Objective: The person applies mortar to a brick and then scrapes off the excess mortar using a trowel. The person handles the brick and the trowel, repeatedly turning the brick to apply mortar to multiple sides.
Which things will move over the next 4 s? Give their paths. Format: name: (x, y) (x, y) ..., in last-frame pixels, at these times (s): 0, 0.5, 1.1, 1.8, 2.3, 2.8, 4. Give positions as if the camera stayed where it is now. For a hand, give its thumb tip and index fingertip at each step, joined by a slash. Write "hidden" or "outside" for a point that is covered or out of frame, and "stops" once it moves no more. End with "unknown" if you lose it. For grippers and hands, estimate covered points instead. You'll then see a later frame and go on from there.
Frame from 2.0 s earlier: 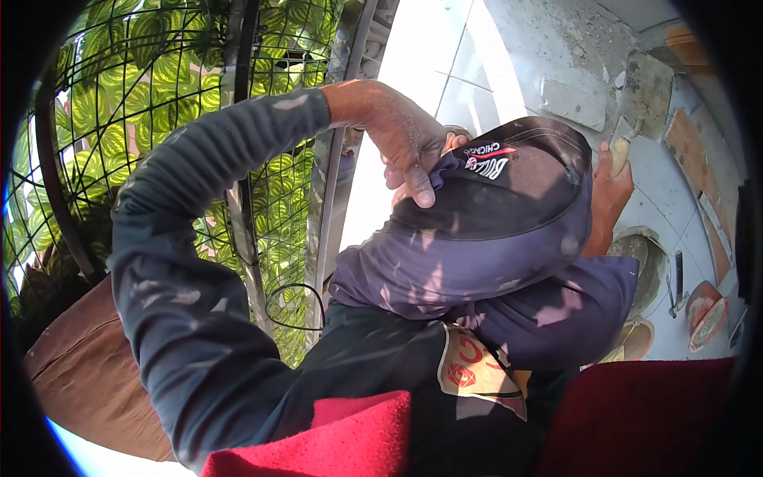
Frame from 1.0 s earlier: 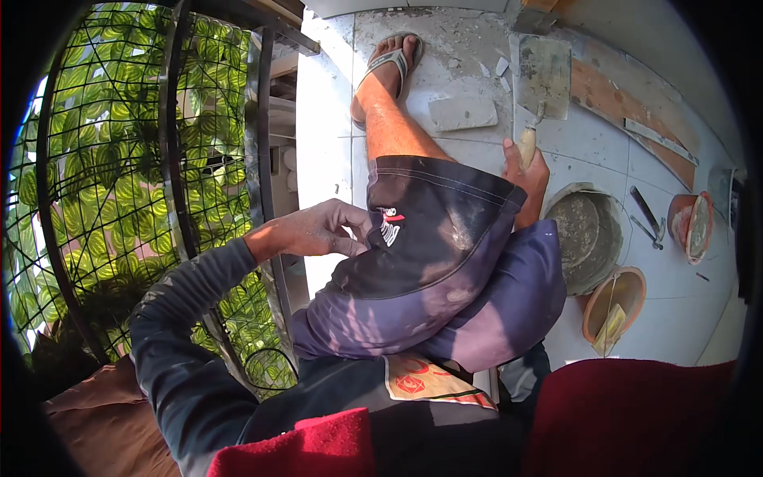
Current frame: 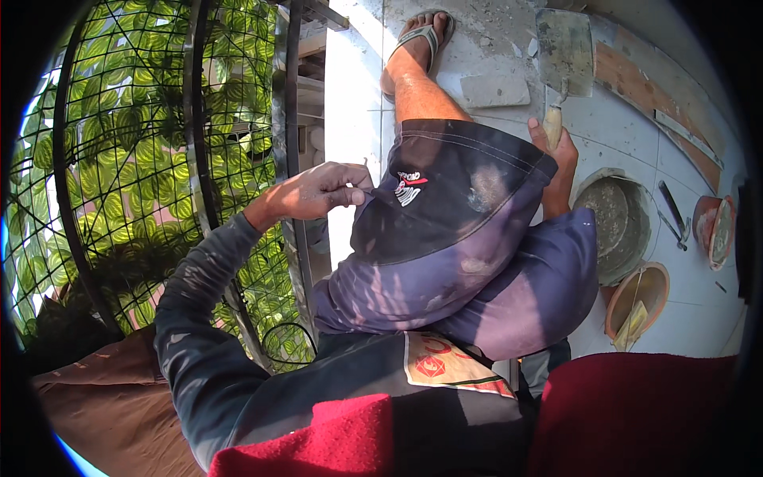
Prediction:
square-bladed trowel with wooden handle: (563, 72) (564, 76) (559, 73) (551, 78) (530, 85) (529, 85) (523, 87)
left hand: (370, 198)/(364, 199) (382, 211)/(378, 188) (292, 220)/(308, 201) (462, 118)/(469, 69) (481, 129)/(484, 87) stops
right hand: (532, 118)/(539, 134) (532, 122)/(539, 136) (525, 120)/(534, 138) (512, 129)/(528, 137) (509, 137)/(524, 146) (513, 139)/(528, 147) (510, 138)/(527, 152)

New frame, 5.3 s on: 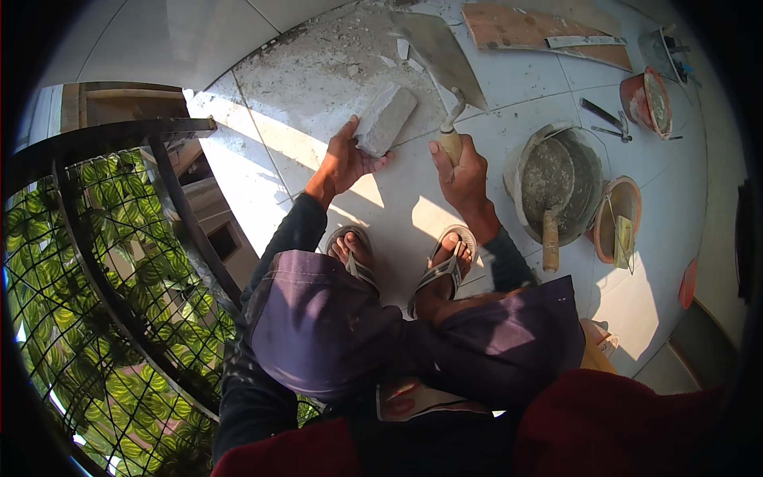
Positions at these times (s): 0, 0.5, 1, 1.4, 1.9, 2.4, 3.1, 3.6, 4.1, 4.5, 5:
square-bladed trowel with wooden handle: (448, 72) (394, 87) (460, 83) (401, 74) (412, 60) (474, 67) (436, 59) (410, 75) (394, 97) (409, 77) outside
small white brick: (385, 119) (373, 121) (375, 122) (369, 123) (372, 119) (375, 117) (364, 123) (365, 132) (360, 140) (360, 137) (362, 54)
left hand: (358, 119)/(382, 133) (368, 133)/(371, 138) (369, 138)/(366, 149) (369, 157)/(340, 132) (371, 156)/(366, 113) (372, 154)/(367, 111) (374, 152)/(344, 105) (356, 136)/(360, 137) (357, 145)/(346, 146) (352, 148)/(342, 147) (340, 80)/(335, 56)
right hand: (429, 143)/(446, 145) (410, 149)/(430, 145) (418, 149)/(437, 144) (410, 144)/(433, 148) (410, 145)/(431, 143) (410, 147)/(429, 140) (428, 138)/(444, 150) (412, 151)/(434, 157) (403, 155)/(423, 165) (406, 152)/(423, 162) (448, 28)/(477, 26)

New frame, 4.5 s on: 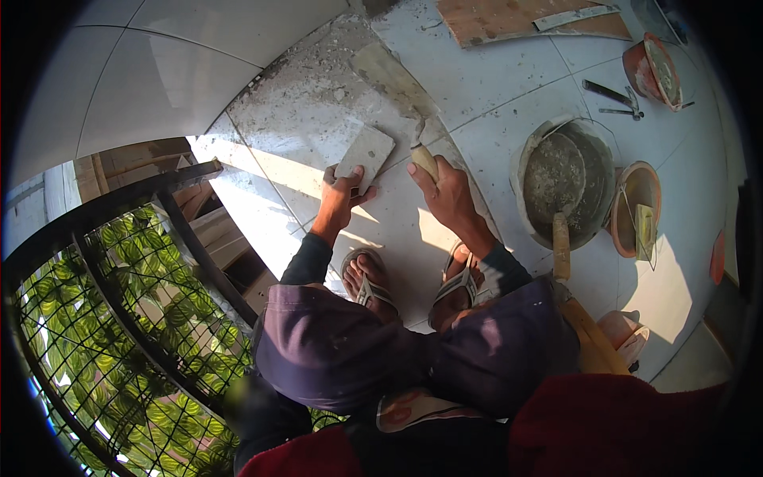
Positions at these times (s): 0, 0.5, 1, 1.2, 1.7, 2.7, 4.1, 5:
square-bladed trowel with wooden handle: (402, 91) outside hidden hidden hidden hidden hidden hidden
small white brick: (365, 156) (340, 94) hidden hidden hidden hidden hidden hidden
left hand: (358, 168)/(350, 166) (316, 122)/(314, 92) unknown
right hand: (409, 169)/(429, 176) (402, 57)/(441, 40) unknown

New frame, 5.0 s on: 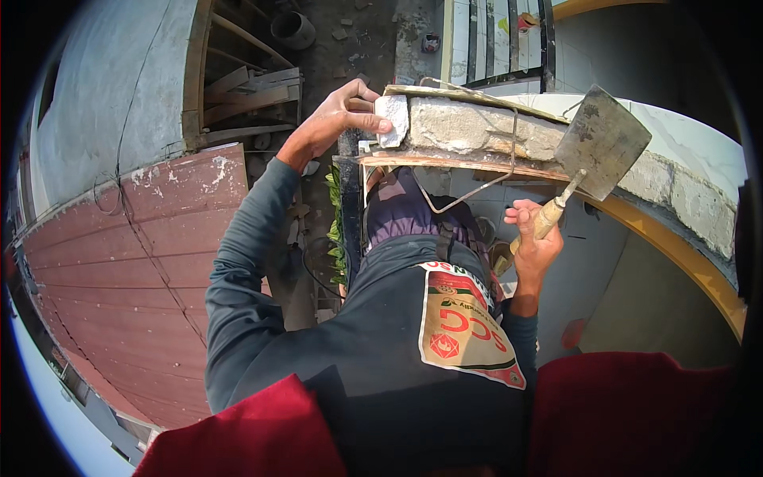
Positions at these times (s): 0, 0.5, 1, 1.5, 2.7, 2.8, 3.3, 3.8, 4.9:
square-bladed trowel with wooden handle: (593, 157) (533, 96) (646, 164) (659, 211) (598, 89) (576, 55) (325, 20) (328, 11) (658, 202)
small white brick: (392, 120) (397, 118) (386, 108) (363, 97) (374, 97) (378, 99) (393, 105) (394, 103) (382, 111)
left hand: (386, 126)/(378, 103) (389, 115)/(383, 102) (385, 103)/(394, 80) (355, 96)/(377, 82) (365, 95)/(386, 81) (369, 96)/(389, 80) (388, 99)/(408, 88) (390, 100)/(406, 83) (374, 105)/(373, 93)
right hand: (521, 209)/(522, 204) (491, 200)/(505, 202) (601, 219)/(593, 219) (612, 235)/(606, 234) (547, 144)/(561, 144) (529, 120)/(542, 115) (416, 75)/(408, 56) (413, 75)/(408, 56) (565, 236)/(576, 239)

